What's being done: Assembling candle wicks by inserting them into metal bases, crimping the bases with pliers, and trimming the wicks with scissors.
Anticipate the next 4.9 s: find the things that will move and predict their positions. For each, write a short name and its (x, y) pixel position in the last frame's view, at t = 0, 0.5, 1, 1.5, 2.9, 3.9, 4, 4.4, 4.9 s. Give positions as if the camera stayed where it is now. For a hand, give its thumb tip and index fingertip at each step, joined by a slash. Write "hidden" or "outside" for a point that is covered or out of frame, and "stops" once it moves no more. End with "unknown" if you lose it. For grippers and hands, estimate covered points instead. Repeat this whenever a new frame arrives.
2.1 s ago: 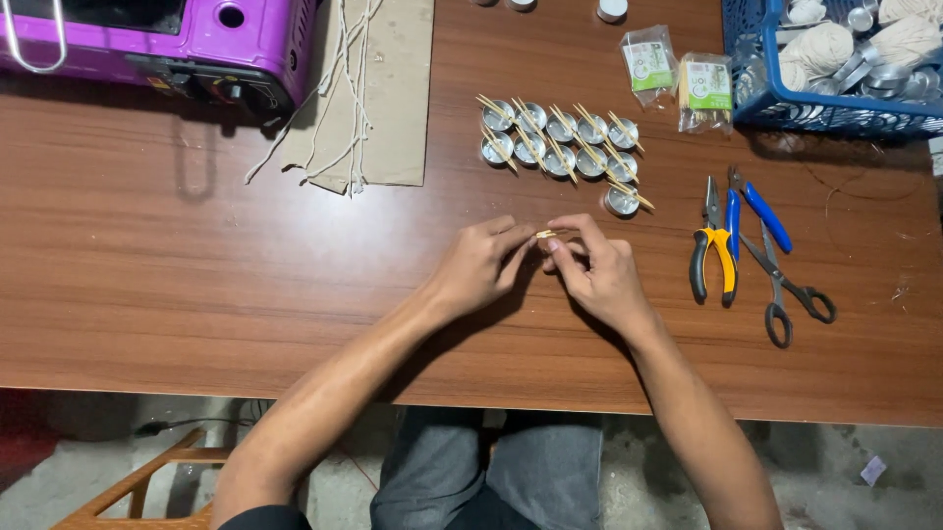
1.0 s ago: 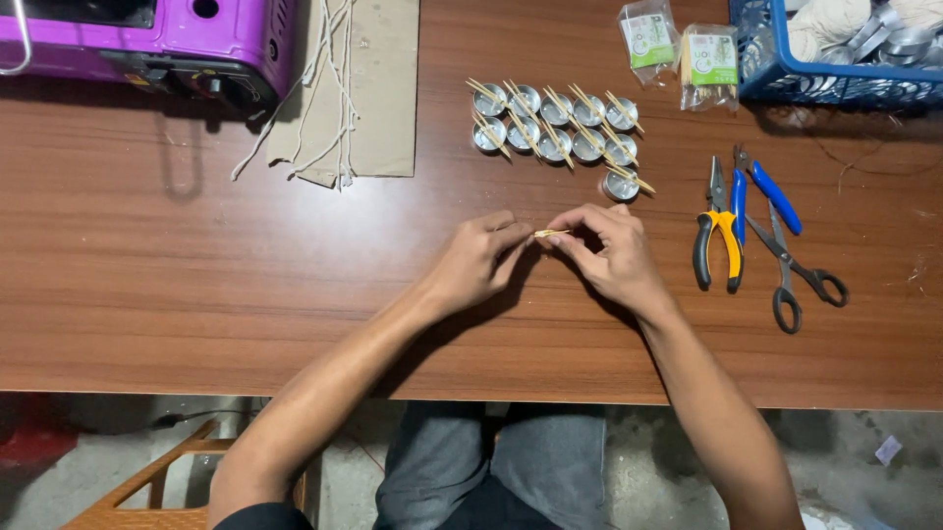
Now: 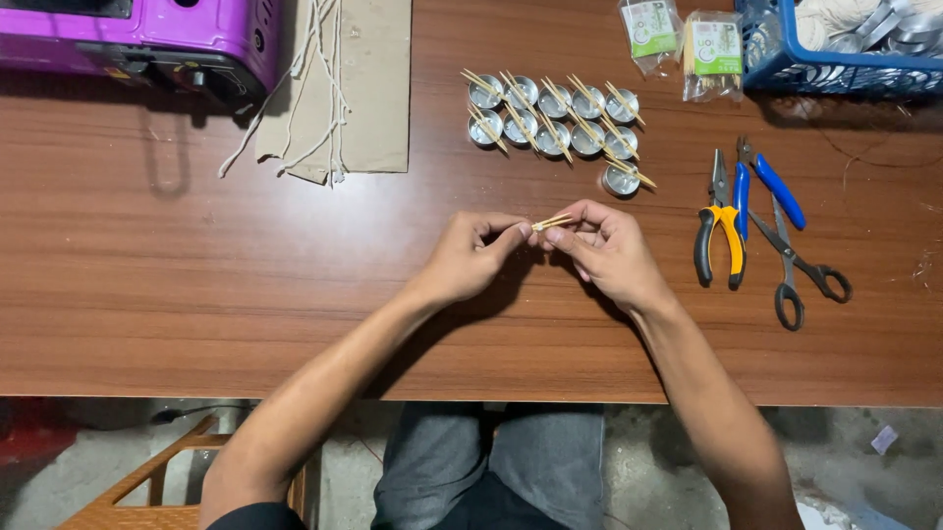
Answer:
toothpick pair with white wick: (545, 224) (544, 227) (545, 249) (546, 250) (546, 282) (532, 234) stops
left hand: (528, 231)/(549, 229) (527, 234)/(538, 249) (527, 254)/(539, 265) (524, 253)/(535, 267) (526, 278)/(536, 292) (521, 243)/(527, 258) stops
right hand: (545, 232)/(545, 224) (546, 237)/(545, 228) (547, 254)/(537, 241) (549, 249)/(542, 245) (551, 291)/(556, 279) (553, 244)/(554, 225) (552, 244)/(555, 230) (554, 239)/(560, 234) (554, 234)/(561, 227)

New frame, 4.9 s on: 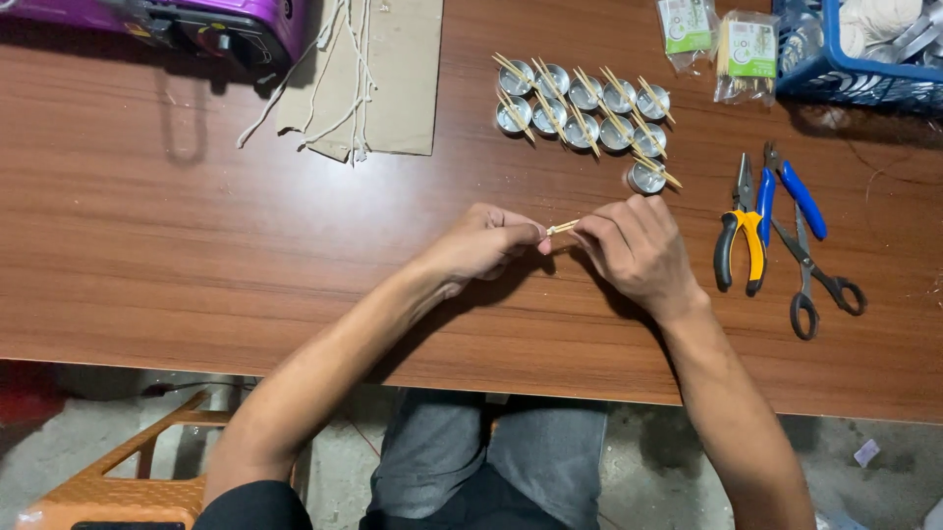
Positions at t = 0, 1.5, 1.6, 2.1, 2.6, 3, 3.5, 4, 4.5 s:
right hand: (579, 228)/(586, 222) (587, 222)/(593, 224) (589, 222)/(596, 224) (579, 226)/(590, 225) (575, 221)/(590, 192) (569, 233)/(568, 220) (570, 244)/(565, 235) (569, 243)/(568, 236) (575, 233)/(568, 228)

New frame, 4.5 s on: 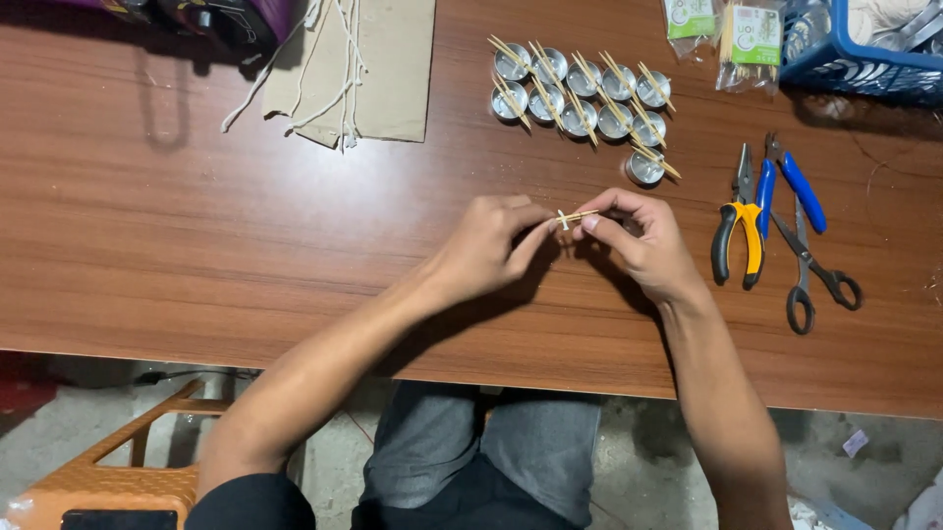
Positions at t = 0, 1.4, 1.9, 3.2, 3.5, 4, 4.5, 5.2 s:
toothpick pair with white wick: (570, 218) (588, 228) (573, 201) (561, 209) (559, 214) (558, 207) stops
blue-handled flush cutters: (778, 180) (778, 180) (778, 180) (787, 182) (778, 170) (744, 209) (615, 234) (614, 229)
left hand: (556, 224)/(564, 227) (558, 234)/(565, 222) (557, 208)/(571, 216) (539, 213)/(541, 238) (540, 220)/(546, 243) (541, 217)/(548, 230) stops
right hand: (572, 223)/(565, 218) (600, 234)/(591, 229) (580, 211)/(573, 213) (781, 202)/(811, 200) (754, 191)/(785, 181) (739, 227)/(736, 219) (602, 237)/(639, 243) (602, 230)/(643, 237)

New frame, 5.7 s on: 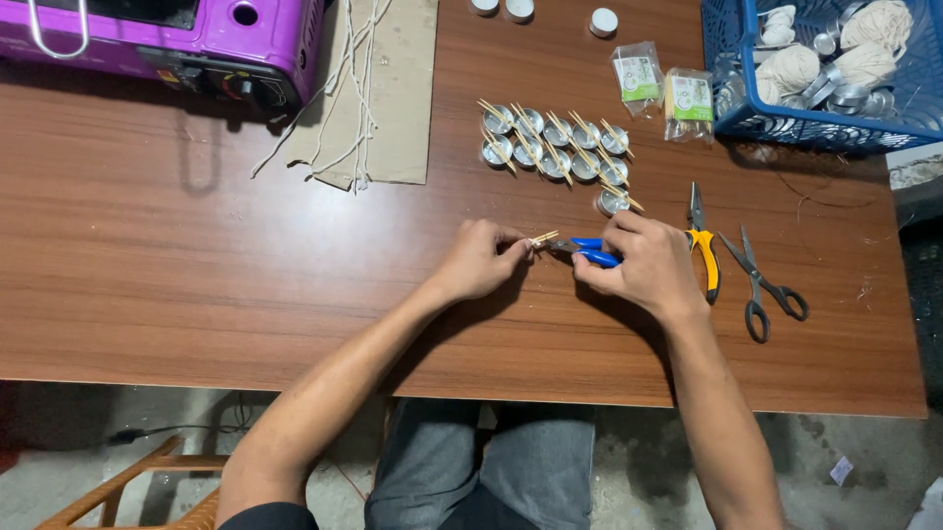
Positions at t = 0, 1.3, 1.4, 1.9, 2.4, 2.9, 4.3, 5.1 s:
toothpick pair with white wick: (539, 238) (529, 218) (527, 216) (528, 218) (530, 215) (539, 233) (537, 249) (543, 252)
blue-handled flush cutters: (589, 250) (582, 243) (600, 246) (744, 221) (750, 201) (742, 194) (751, 202) (751, 202)
left hand: (526, 247)/(534, 252) (521, 230)/(529, 237) (519, 229)/(528, 240) (520, 228)/(528, 234) (518, 226)/(529, 235) (522, 238)/(530, 252) (526, 254)/(530, 278) (524, 251)/(527, 271)
right hand: (577, 257)/(613, 260) (568, 247)/(600, 260) (584, 250)/(611, 263) (733, 214)/(750, 243) (738, 200)/(759, 222) (731, 200)/(755, 200) (549, 251)/(554, 248) (672, 254)/(712, 263)

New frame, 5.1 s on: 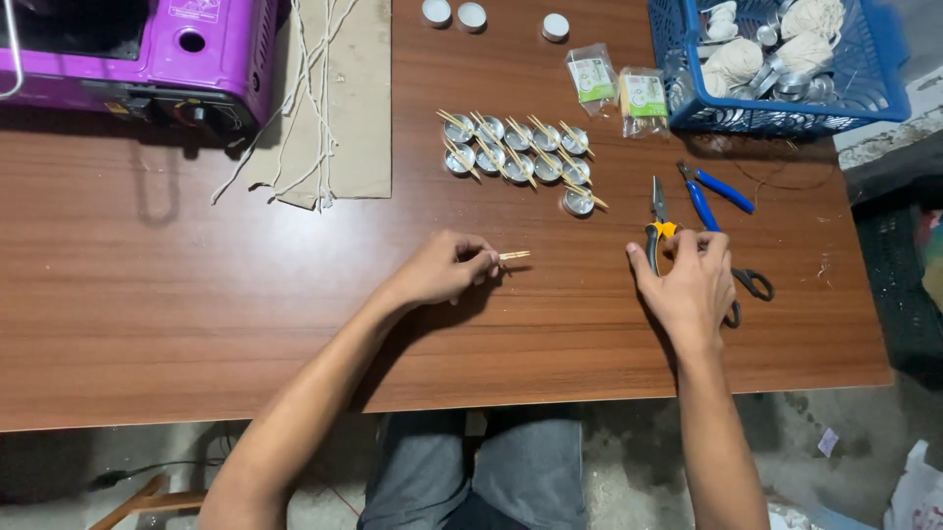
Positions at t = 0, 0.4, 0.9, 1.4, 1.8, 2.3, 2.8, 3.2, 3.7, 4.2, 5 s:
toothpick pair with white wick: (510, 256) (506, 256) (504, 257) (507, 271) (509, 275) stops
yellow and black needle-nose pliers: (660, 231) (671, 231) (617, 247) (579, 271) (576, 276) stops
left hand: (491, 257)/(496, 276) (491, 256)/(496, 274) (490, 256)/(494, 275) (491, 266)/(494, 287) (491, 270)/(492, 292) (492, 271)/(495, 293) (492, 273)/(496, 295) stops
right hand: (636, 248)/(674, 254) (661, 245)/(677, 250) (605, 270)/(630, 271) (571, 291)/(596, 288) (570, 297)/(591, 293) (571, 298)/(593, 295) (568, 301)/(595, 301) stops

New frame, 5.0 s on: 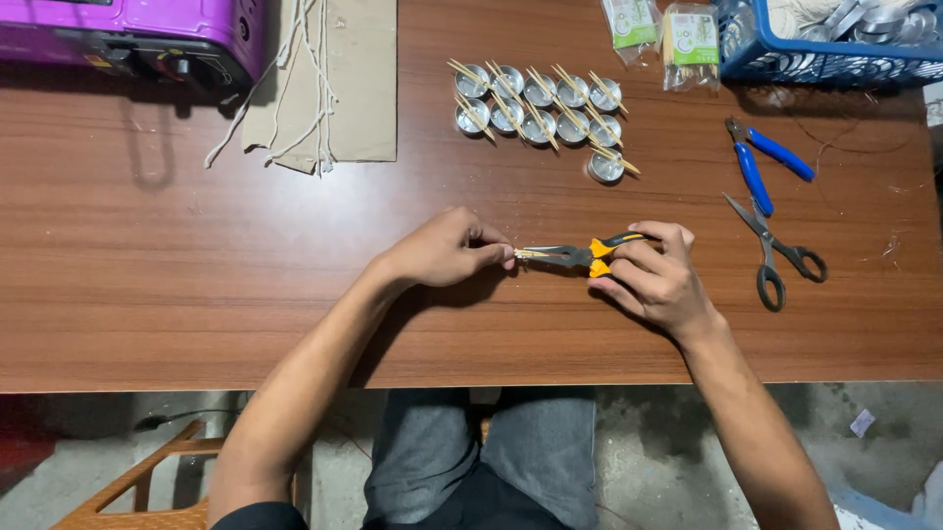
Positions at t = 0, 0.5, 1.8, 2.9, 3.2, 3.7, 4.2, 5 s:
toothpick pair with white wick: (526, 253) (525, 253) (529, 190) (530, 199) stops
yellow and black needle-nose pliers: (597, 258) (596, 261) (571, 236) (568, 244) (567, 243) (576, 239) (566, 242) (580, 247)
left hand: (505, 251)/(517, 266) (505, 252)/(516, 264) (511, 203)/(529, 211) (517, 217)/(539, 213) (517, 210)/(537, 215) (510, 209)/(530, 215) (516, 210)/(536, 215) (509, 208)/(524, 218)
right hand: (589, 278)/(617, 279) (590, 282)/(618, 284) (580, 246)/(571, 277) (581, 248)/(569, 275) (581, 245)/(562, 274) (591, 239)/(562, 244) (575, 240)/(556, 269) (594, 248)/(566, 253)

